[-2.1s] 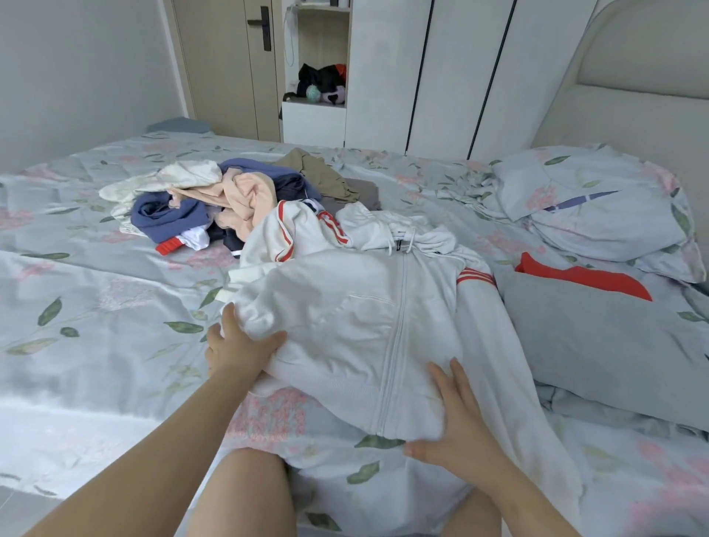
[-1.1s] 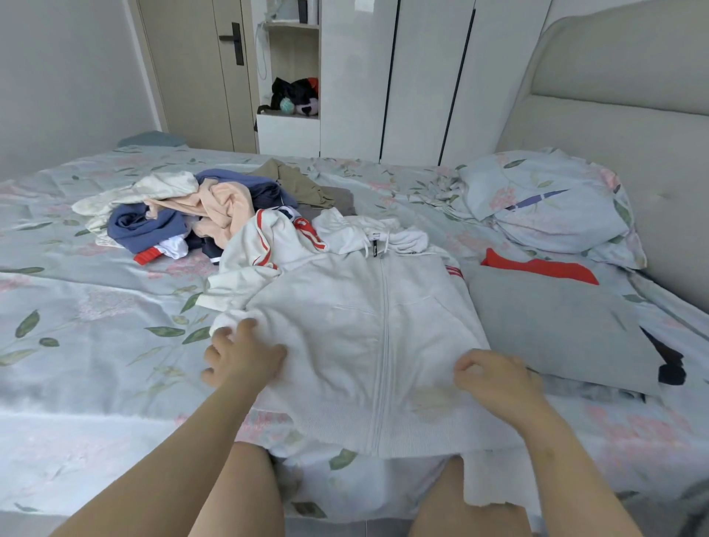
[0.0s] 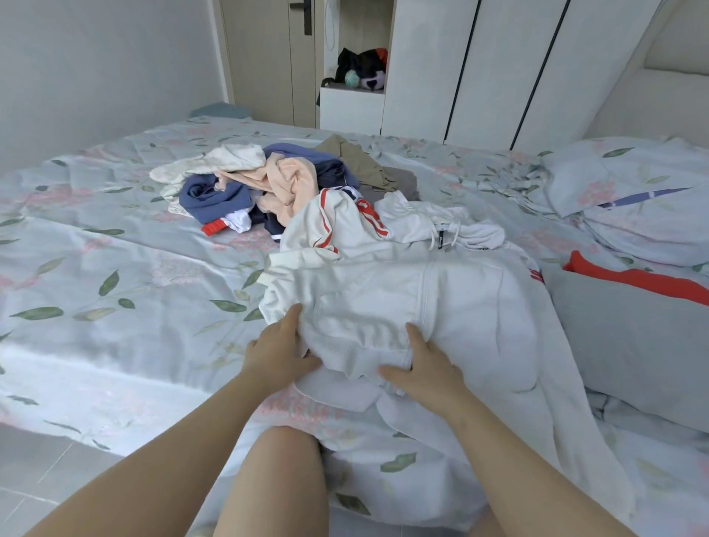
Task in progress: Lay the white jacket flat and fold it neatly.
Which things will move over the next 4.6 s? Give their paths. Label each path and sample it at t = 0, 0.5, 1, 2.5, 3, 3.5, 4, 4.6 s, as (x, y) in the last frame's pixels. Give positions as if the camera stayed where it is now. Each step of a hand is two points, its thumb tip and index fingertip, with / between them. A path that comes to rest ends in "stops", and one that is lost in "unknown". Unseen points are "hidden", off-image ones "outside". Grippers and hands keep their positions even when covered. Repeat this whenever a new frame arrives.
white hooded zip jacket with red stripes: (415, 299) (404, 304) (408, 306) (422, 311) (421, 315) (426, 308) (422, 307) (429, 291)
left hand: (317, 357)/(297, 303) (235, 358)/(222, 322) (238, 360)/(247, 346) (358, 349)/(381, 330) (418, 381)/(410, 377) (438, 353)/(430, 343) (438, 320)/(436, 314) (438, 228)/(423, 198)
right hand: (380, 362)/(408, 319) (372, 379)/(404, 317) (375, 389)/(413, 318) (571, 400)/(567, 380) (589, 423)/(587, 428) (592, 364)/(599, 385) (615, 299)/(652, 277) (491, 237)/(505, 221)

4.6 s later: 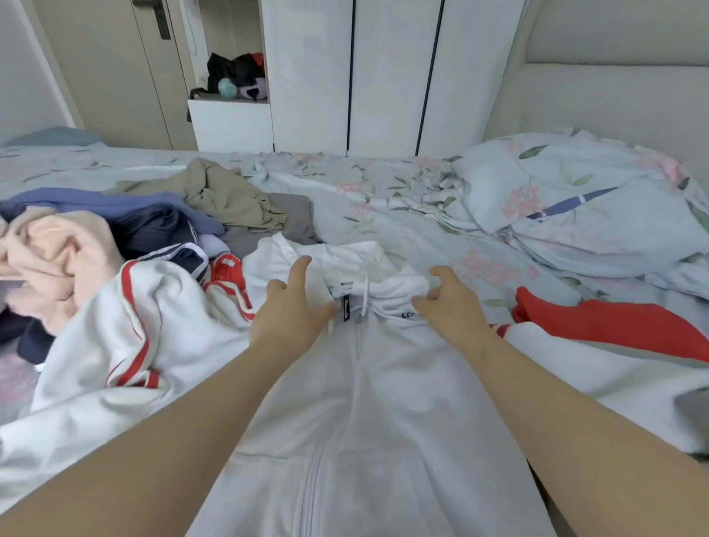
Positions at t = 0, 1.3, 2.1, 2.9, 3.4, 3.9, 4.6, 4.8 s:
white hooded zip jacket with red stripes: (338, 404) (326, 390) (337, 403) (359, 421) (365, 410) (318, 425) stops
left hand: (333, 297)/(304, 252) (417, 362)/(406, 331) (469, 421)/(452, 385) (548, 399)/(500, 337) (474, 334)/(464, 334) (221, 352)/(264, 370) (272, 349)/(268, 348) (270, 327)/(265, 337)
right hand: (415, 296)/(430, 266) (615, 296)/(605, 282) outside outside outside (445, 405)/(434, 371) (474, 395)/(489, 412) (510, 341)/(509, 351)

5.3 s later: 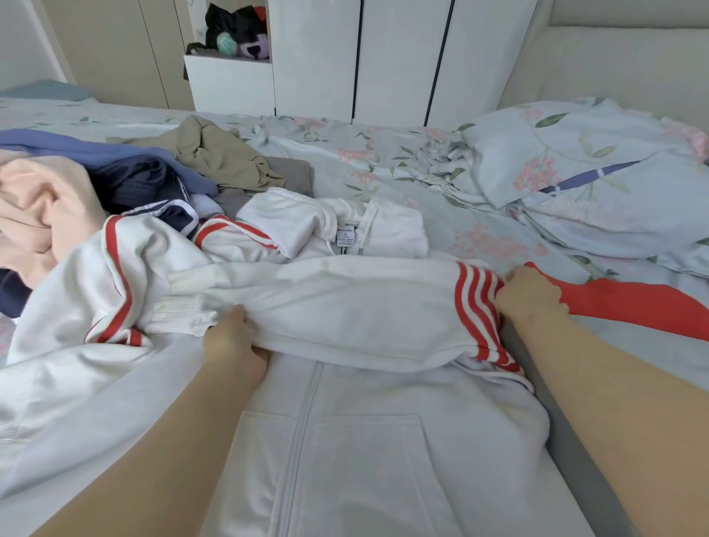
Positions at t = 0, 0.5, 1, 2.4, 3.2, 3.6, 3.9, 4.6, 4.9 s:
white hooded zip jacket with red stripes: (310, 387) (311, 389) (265, 408) (296, 413) (308, 390) (308, 390) (311, 396) (311, 399) (301, 379)
left hand: (249, 301)/(248, 300) (155, 283)/(155, 273) (88, 333)/(63, 293) (190, 334)/(202, 335) (177, 295)/(174, 298) (206, 310)/(187, 306) (188, 287)/(188, 304) (134, 303)/(127, 320) (189, 302)/(179, 283)
right hand: (509, 286)/(510, 277) (351, 324)/(360, 297) (259, 341)/(279, 308) (419, 346)/(411, 358) (370, 322)/(399, 293) (334, 277)/(347, 301) (433, 317)/(447, 318) (384, 259)/(402, 206) (211, 259)/(188, 228)

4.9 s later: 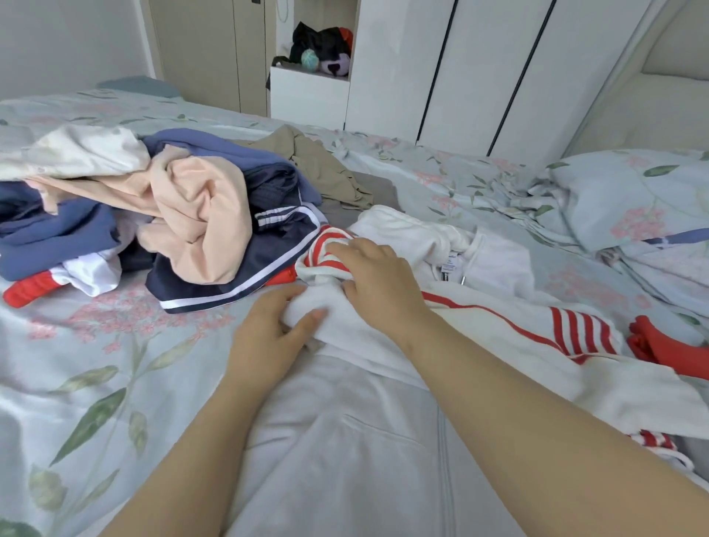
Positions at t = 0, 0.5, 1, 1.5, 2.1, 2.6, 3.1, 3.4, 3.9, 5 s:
left hand: (324, 310)/(309, 289) (301, 305)/(301, 300) (411, 330)/(413, 337) (428, 324)/(411, 295) (400, 303)/(381, 270) (410, 291)/(388, 263) (405, 286)/(385, 287) (383, 276)/(377, 268) (407, 255)/(409, 245) (376, 260)/(369, 266)
right hand: (346, 271)/(327, 238) (411, 239)/(411, 238) (545, 338)/(542, 333) (624, 334)/(650, 329) (561, 331)/(555, 331) (524, 275)/(527, 264) (502, 264)/(504, 268) (503, 288)/(503, 300) (529, 275)/(546, 260) (511, 294)/(505, 268)

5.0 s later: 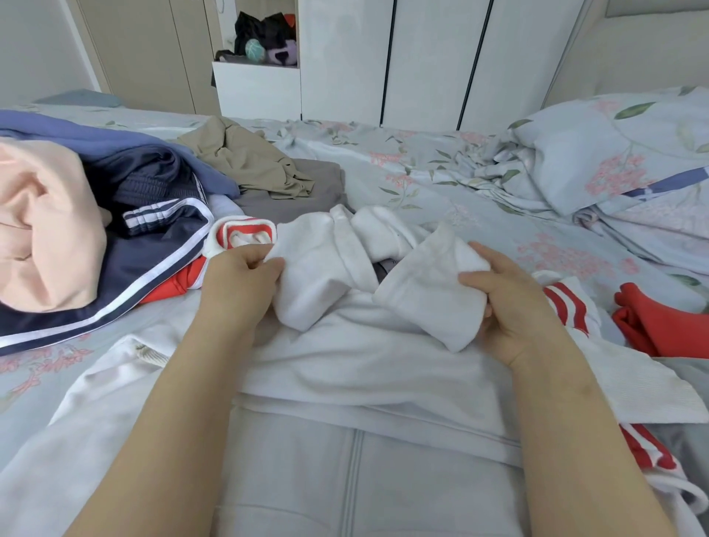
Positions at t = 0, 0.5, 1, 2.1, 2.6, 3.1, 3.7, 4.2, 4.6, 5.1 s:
white hooded zip jacket with red stripes: (360, 426) (356, 429) (359, 428) outside (347, 531) (360, 421) (353, 494) (359, 518) (345, 523) (346, 533)
left hand: (282, 253)/(280, 262) (289, 238)/(306, 246) (203, 285)/(249, 220) (216, 334)/(232, 321) (267, 288)/(257, 288) (270, 261)/(249, 247) (250, 272)/(232, 246) (211, 288)/(229, 283) (265, 351)/(231, 363) (252, 370)/(244, 358)
right hand: (458, 275)/(450, 244) (439, 272)/(428, 271) (617, 255)/(553, 205) (543, 405)/(530, 381) (522, 328)/(524, 312) (493, 273)/(497, 245) (532, 367)/(547, 320) (550, 375)/(565, 335) (512, 397)/(520, 406) (517, 439)/(527, 413)

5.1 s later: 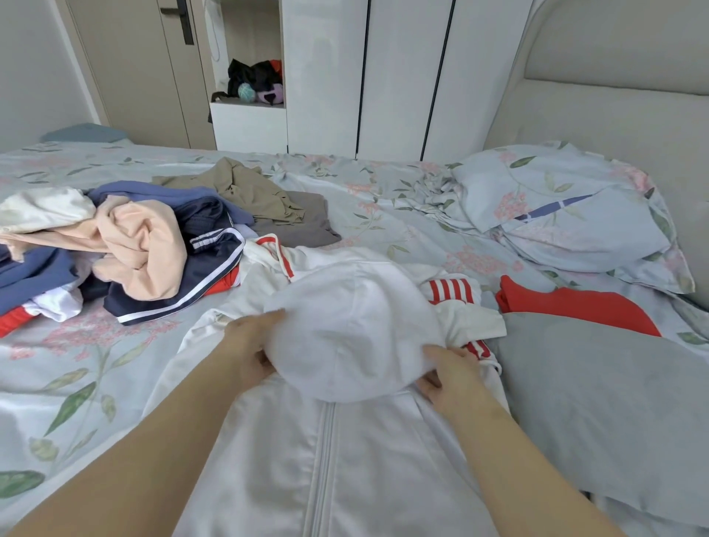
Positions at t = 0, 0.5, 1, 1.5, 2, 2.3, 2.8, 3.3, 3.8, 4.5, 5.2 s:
white hooded zip jacket with red stripes: (335, 399) (327, 409) (319, 478) (321, 487) (340, 433) (348, 402) (366, 313) (346, 317) (345, 419) (359, 472) (351, 393)
left hand: (285, 321)/(279, 318) (320, 392)/(335, 365) outside/(322, 526) outside (215, 430)/(241, 410) (267, 349)/(261, 363) (340, 265)/(337, 215) (310, 374)/(314, 343) (318, 471)/(314, 441) outside/(247, 442) (137, 285)/(118, 276)
right hand: (419, 353)/(428, 342) (376, 415)/(370, 378) outside/(374, 530) outside outside/(508, 522) (492, 387)/(479, 391) (401, 260)/(432, 214) (377, 354)/(373, 336) (397, 483)/(399, 474) (494, 402)/(520, 381) (541, 293)/(551, 292)

